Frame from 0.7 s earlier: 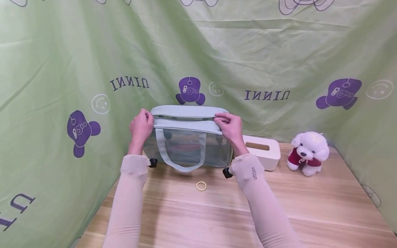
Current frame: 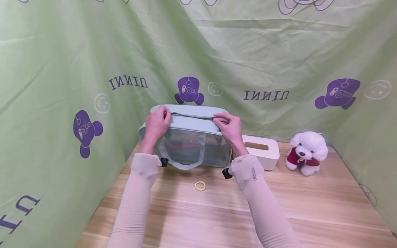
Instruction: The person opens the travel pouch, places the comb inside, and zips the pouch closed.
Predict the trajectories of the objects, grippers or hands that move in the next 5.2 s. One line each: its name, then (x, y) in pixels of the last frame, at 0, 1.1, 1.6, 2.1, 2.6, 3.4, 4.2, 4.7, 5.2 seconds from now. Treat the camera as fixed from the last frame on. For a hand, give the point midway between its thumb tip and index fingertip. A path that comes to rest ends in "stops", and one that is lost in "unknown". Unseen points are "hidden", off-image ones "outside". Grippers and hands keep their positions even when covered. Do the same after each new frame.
left hand: (167, 112) (193, 116) (195, 117) (178, 124) (177, 125) (178, 127) stops
right hand: (213, 117) (213, 118) (213, 117) (208, 116) (199, 121) (198, 123) (201, 121) (207, 118) (217, 117)

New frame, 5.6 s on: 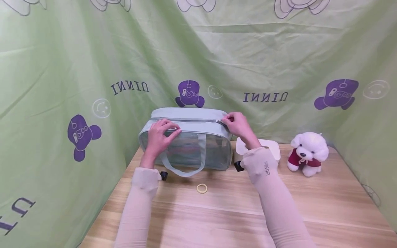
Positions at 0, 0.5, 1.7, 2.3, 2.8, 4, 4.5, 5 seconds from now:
right hand: (223, 120) (231, 123) (240, 134) (238, 141) (235, 144) (233, 145) (235, 144) (234, 141)

